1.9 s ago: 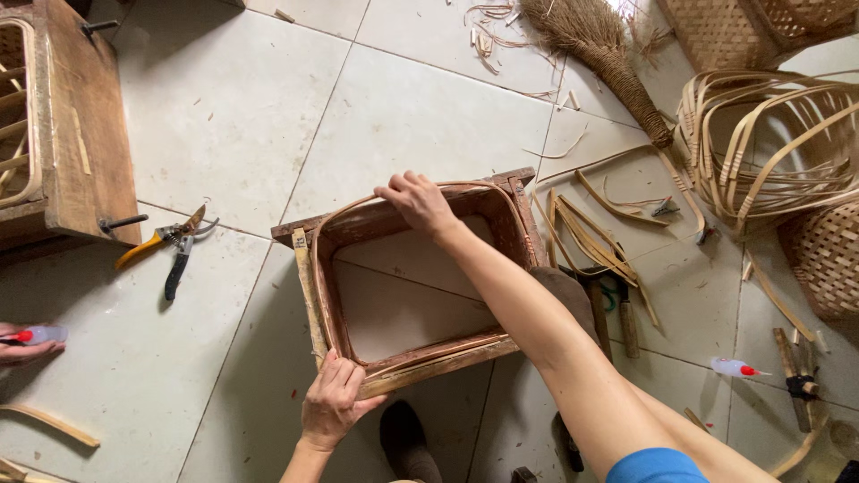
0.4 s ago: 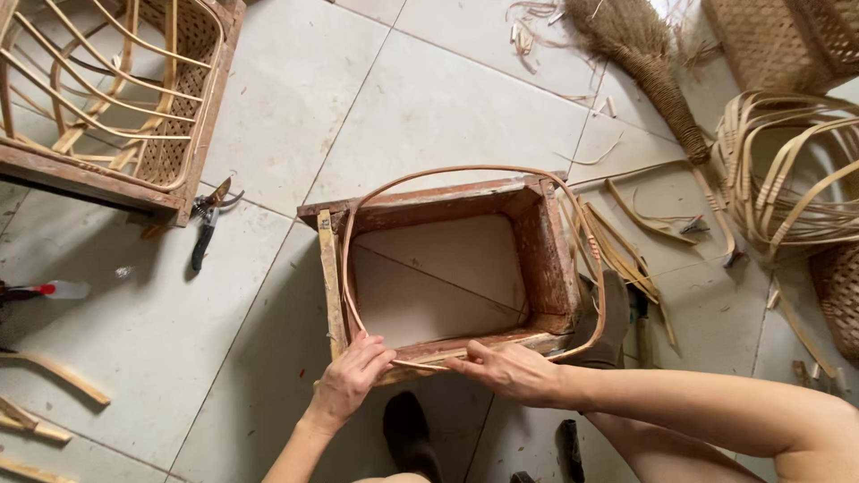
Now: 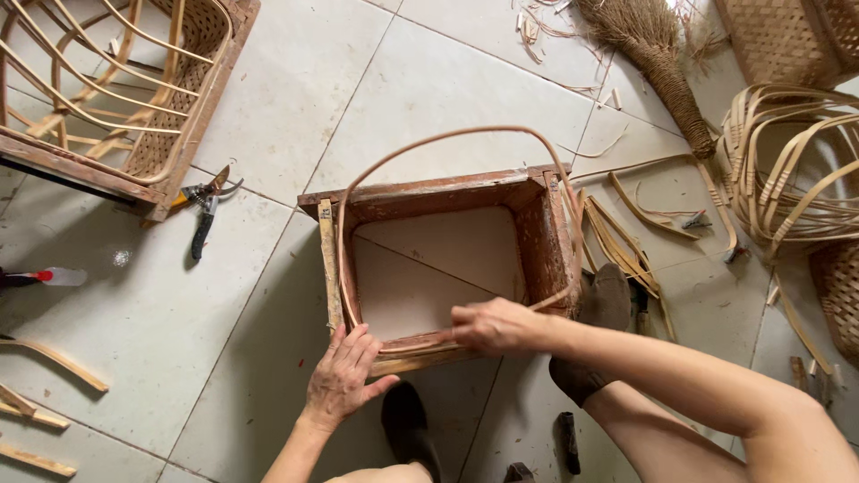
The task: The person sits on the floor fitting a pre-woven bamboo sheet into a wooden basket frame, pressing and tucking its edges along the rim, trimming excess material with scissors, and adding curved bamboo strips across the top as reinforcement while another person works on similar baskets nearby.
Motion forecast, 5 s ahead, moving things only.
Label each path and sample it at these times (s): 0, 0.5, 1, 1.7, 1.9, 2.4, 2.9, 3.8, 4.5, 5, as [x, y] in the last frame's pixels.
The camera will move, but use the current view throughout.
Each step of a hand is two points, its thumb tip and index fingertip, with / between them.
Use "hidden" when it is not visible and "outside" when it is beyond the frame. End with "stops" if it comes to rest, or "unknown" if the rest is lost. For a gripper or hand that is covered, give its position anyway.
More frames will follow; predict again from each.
reddish bamboo rim hoop: [459, 241] [448, 252] [443, 248] [444, 253] [444, 250] [432, 260] [429, 259] [433, 253] [436, 251] [439, 249]
left hand: [395, 372]/[379, 342] [381, 382]/[373, 352] [376, 380]/[367, 348] [381, 381]/[372, 348] [381, 379]/[374, 347] [378, 377]/[371, 346] [374, 381]/[367, 351] [380, 369]/[370, 342] [378, 368]/[367, 340] [357, 355]/[363, 343]
right hand: [475, 344]/[436, 334] [465, 341]/[448, 332] [468, 343]/[459, 335] [472, 341]/[461, 335] [480, 327]/[472, 320] [543, 234]/[541, 202] [548, 236]/[544, 198] [535, 333]/[571, 318] [325, 283]/[356, 242] [322, 280]/[334, 252]

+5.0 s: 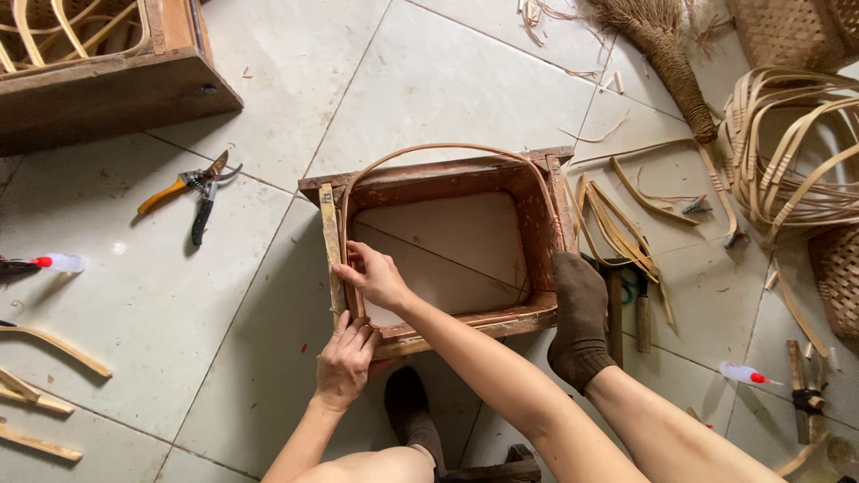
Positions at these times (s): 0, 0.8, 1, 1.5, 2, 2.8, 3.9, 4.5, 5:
rectangular wooden basket mold: [443, 252] [443, 252] [443, 252] [443, 252] [443, 252] [435, 262] [439, 253] [428, 284] [421, 285]
reddish bamboo rim hoop: [450, 237] [443, 258] [444, 259] [443, 258] [441, 263] [433, 262] [445, 255] [440, 279] [435, 279]
left hand: [370, 342]/[375, 330] [387, 373]/[371, 347] [396, 368]/[371, 345] [340, 254]/[335, 250] [408, 197]/[411, 186] [409, 208]/[406, 203] [432, 186]/[430, 175] [410, 216]/[406, 209] [408, 225]/[402, 217]
right hand: [334, 268]/[345, 241] [433, 188]/[412, 174] [436, 207]/[413, 193] [426, 197]/[409, 185] [427, 196]/[416, 178] [534, 198]/[523, 154] [587, 311]/[558, 275] [540, 235]/[543, 188] [541, 239]/[539, 191]

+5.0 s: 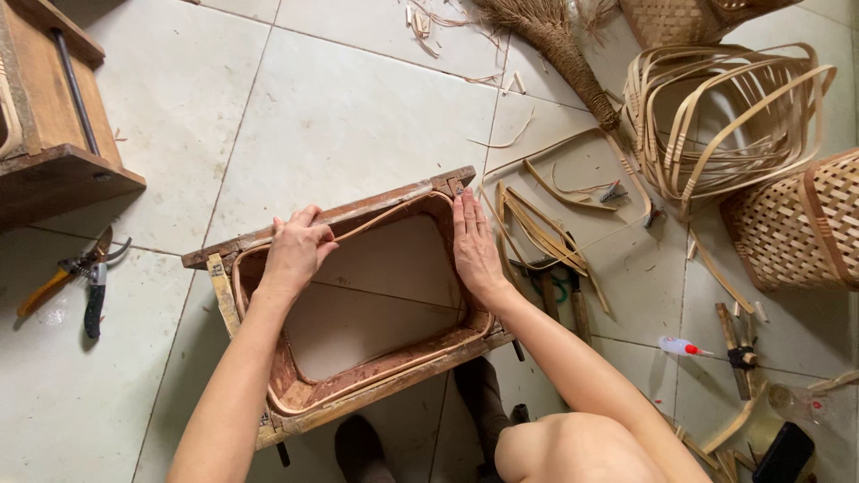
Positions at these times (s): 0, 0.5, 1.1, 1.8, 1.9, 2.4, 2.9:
rectangular wooden basket mold: [357, 306] [357, 306] [364, 309] [370, 310] [370, 308] [381, 294] [388, 288]
left hand: [336, 246]/[329, 239] [339, 246]/[332, 241] [339, 255]/[332, 249] [328, 328]/[314, 309] [330, 404]/[306, 389] [347, 416]/[317, 388] [274, 320]/[258, 325]
right hand: [471, 236]/[458, 190] [477, 244]/[472, 200] [482, 254]/[475, 208] [463, 269]/[480, 218] [464, 270]/[477, 219] [462, 256]/[458, 214] [381, 205]/[377, 216]

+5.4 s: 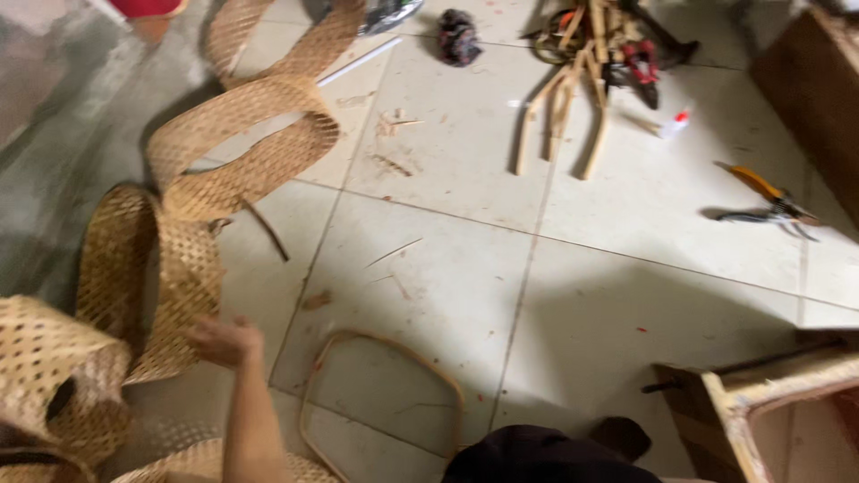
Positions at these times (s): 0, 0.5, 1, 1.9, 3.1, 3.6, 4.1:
rectangular wooden basket mold: [772, 419] [772, 419] [772, 419] outside outside stops
woven bamboo band: [56, 376] [57, 343] [433, 33] [562, 295] outside outside outside
left hand: [235, 301]/[181, 308] [1, 292]/[48, 311] [453, 208]/[449, 196] [550, 267]/[525, 217] outside outside outside

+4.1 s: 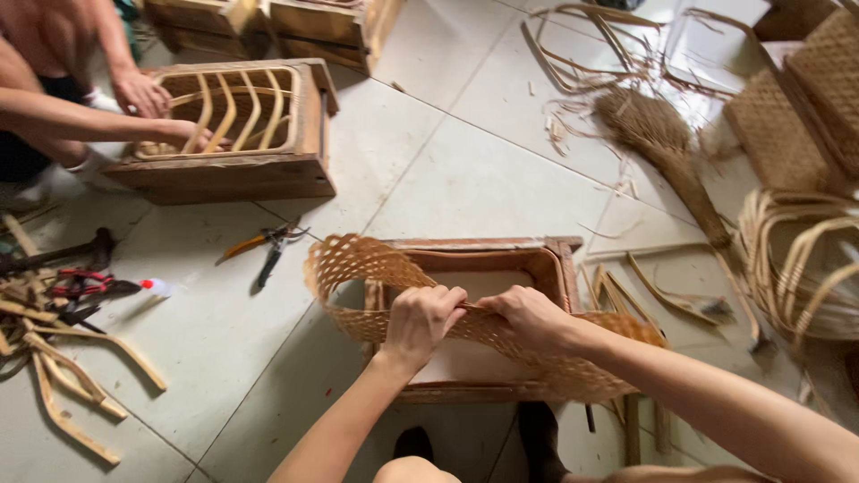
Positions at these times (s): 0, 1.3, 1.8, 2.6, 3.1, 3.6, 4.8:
woven bamboo band: [476, 322] [479, 337] [466, 347] [459, 353] stops
left hand: [463, 307]/[458, 292] [367, 336]/[365, 298] [379, 325]/[369, 311] [400, 329]/[366, 332] [438, 350]/[443, 325] [443, 356]/[448, 347] [420, 320]/[403, 280]
right hand: [486, 322]/[471, 305] [493, 331]/[477, 316] [473, 340]/[469, 337] [448, 340]/[450, 340] [454, 349]/[456, 346] [579, 347]/[586, 337] [517, 341]/[524, 311]

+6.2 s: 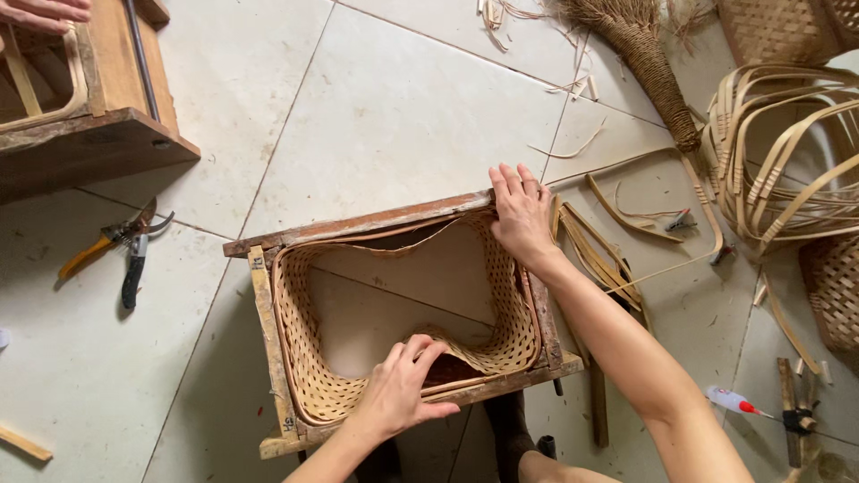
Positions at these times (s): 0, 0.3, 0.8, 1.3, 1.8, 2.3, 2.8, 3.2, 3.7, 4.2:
woven bamboo band: [405, 319] [402, 325] [402, 321] [377, 319] [379, 317] [388, 317] [391, 318] stops
wooden-handled knife with dark blade: [621, 322] [621, 322] [621, 322] [621, 322] [622, 363] [573, 278] [590, 237] [594, 208] [573, 301] [561, 353]
left hand: [455, 411]/[441, 347] [455, 420]/[439, 354] [406, 233]/[408, 224] [390, 233]/[389, 232] [387, 238]/[385, 232] [393, 230]/[391, 226] [397, 228]/[394, 227] [399, 235]/[396, 231] [445, 366]/[429, 300] [442, 416]/[437, 346]
right hand: [506, 221]/[496, 169] [511, 220]/[491, 179] [518, 222]/[520, 201] [601, 327]/[602, 320] [607, 361]/[631, 338] [560, 276]/[561, 273] [540, 218]/[531, 207] [529, 212]/[528, 204] [557, 274]/[554, 277] [489, 239]/[510, 181]

